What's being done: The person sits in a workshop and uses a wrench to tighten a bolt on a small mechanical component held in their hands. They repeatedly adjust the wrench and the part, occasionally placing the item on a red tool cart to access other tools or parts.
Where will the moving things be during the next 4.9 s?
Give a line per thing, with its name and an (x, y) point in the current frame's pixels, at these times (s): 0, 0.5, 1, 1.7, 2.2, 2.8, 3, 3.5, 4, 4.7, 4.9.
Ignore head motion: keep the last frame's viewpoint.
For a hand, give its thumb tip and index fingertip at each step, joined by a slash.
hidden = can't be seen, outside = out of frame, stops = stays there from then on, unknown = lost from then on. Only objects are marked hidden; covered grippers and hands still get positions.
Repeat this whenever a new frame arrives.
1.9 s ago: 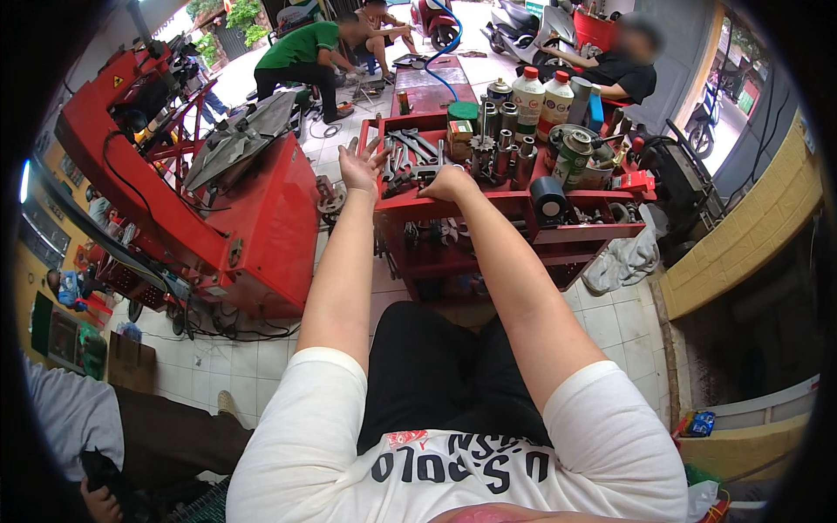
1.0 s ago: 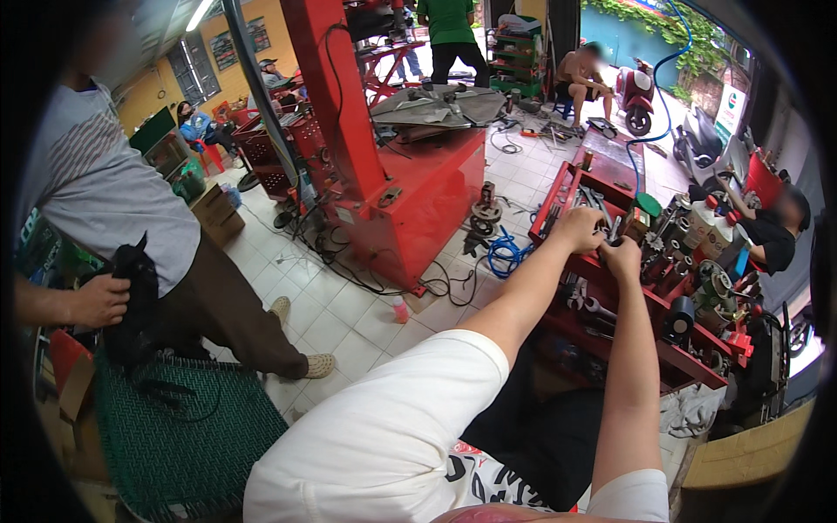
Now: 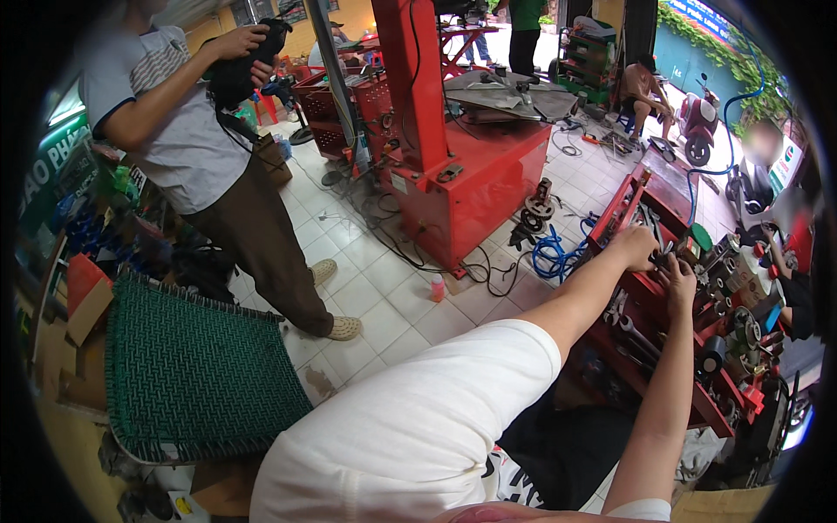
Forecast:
left hand: (653, 270)/(655, 254) (653, 253)/(658, 245) (646, 245)/(649, 244) (645, 244)/(647, 243) (648, 242)/(648, 240) (652, 245)/(654, 244) (651, 244)/(654, 242) (655, 245)/(653, 244) stops
right hand: (672, 252)/(669, 256) (668, 260)/(670, 252) (671, 254)/(662, 257) (677, 249)/(668, 254) (662, 252)/(657, 254) (641, 262)/(644, 265) (658, 253)/(658, 261) (643, 264)/(647, 269) (638, 265)/(645, 266) (643, 263)/(652, 263) (643, 263)/(651, 263)

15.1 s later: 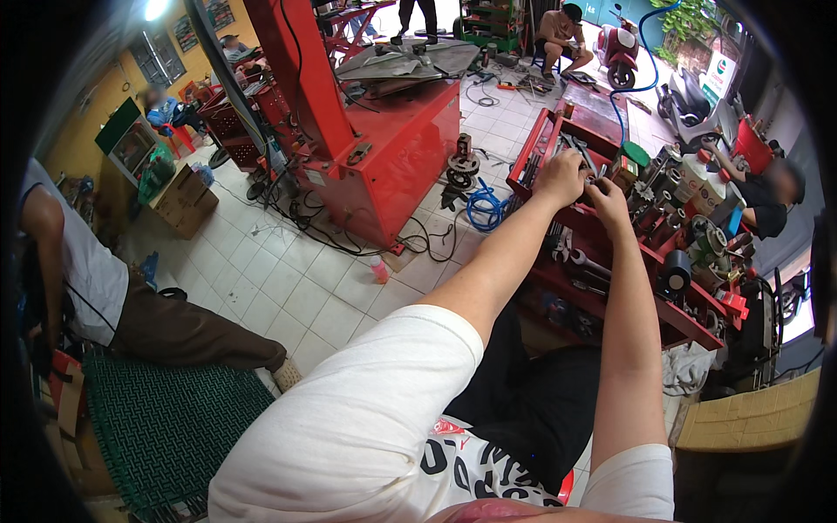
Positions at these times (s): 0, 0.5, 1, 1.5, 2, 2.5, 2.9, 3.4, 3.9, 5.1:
right hand: (587, 187)/(590, 185) (579, 194)/(586, 183) (577, 196)/(585, 186) (580, 194)/(585, 194) (577, 193)/(589, 180) (581, 191)/(585, 186) (583, 185)/(593, 191) (604, 176)/(607, 182) (596, 176)/(596, 174) (600, 188)/(609, 167)

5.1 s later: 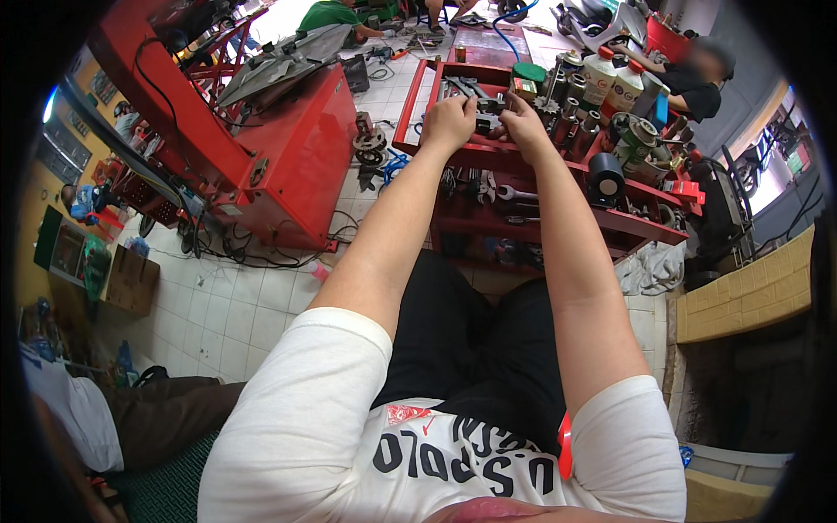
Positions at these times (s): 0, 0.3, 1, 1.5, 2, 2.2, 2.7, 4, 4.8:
right hand: (499, 118)/(504, 95) (503, 115)/(505, 95) (505, 97)/(491, 110) (503, 98)/(494, 106) (504, 96)/(500, 100) (508, 94)/(500, 102) (513, 92)/(494, 109) (509, 93)/(493, 112) (525, 90)/(497, 106)

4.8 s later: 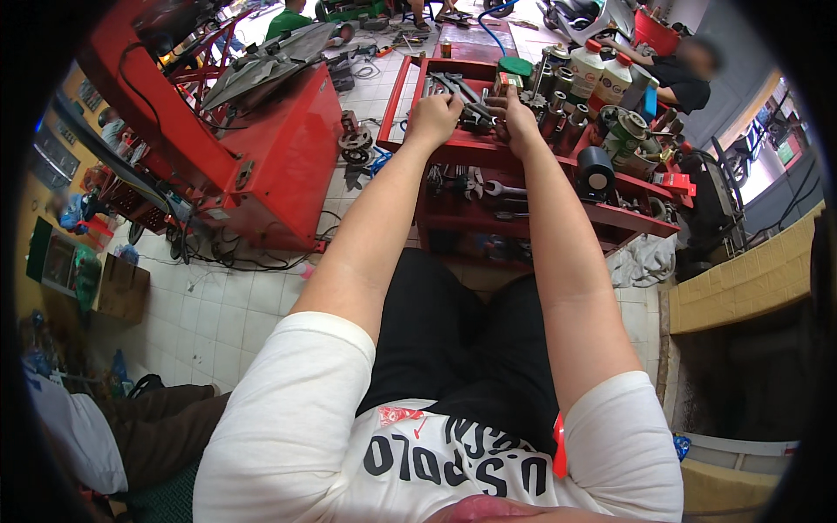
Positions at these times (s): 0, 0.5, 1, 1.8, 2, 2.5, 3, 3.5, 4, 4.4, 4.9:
right hand: (512, 85)/(484, 102) (503, 88)/(480, 107) (504, 87)/(481, 106) (510, 86)/(485, 102) (505, 88)/(486, 103) (495, 85)/(471, 109) (512, 86)/(487, 101) (501, 85)/(474, 108) (501, 87)/(483, 101) (492, 87)/(478, 108) (503, 87)/(484, 103)

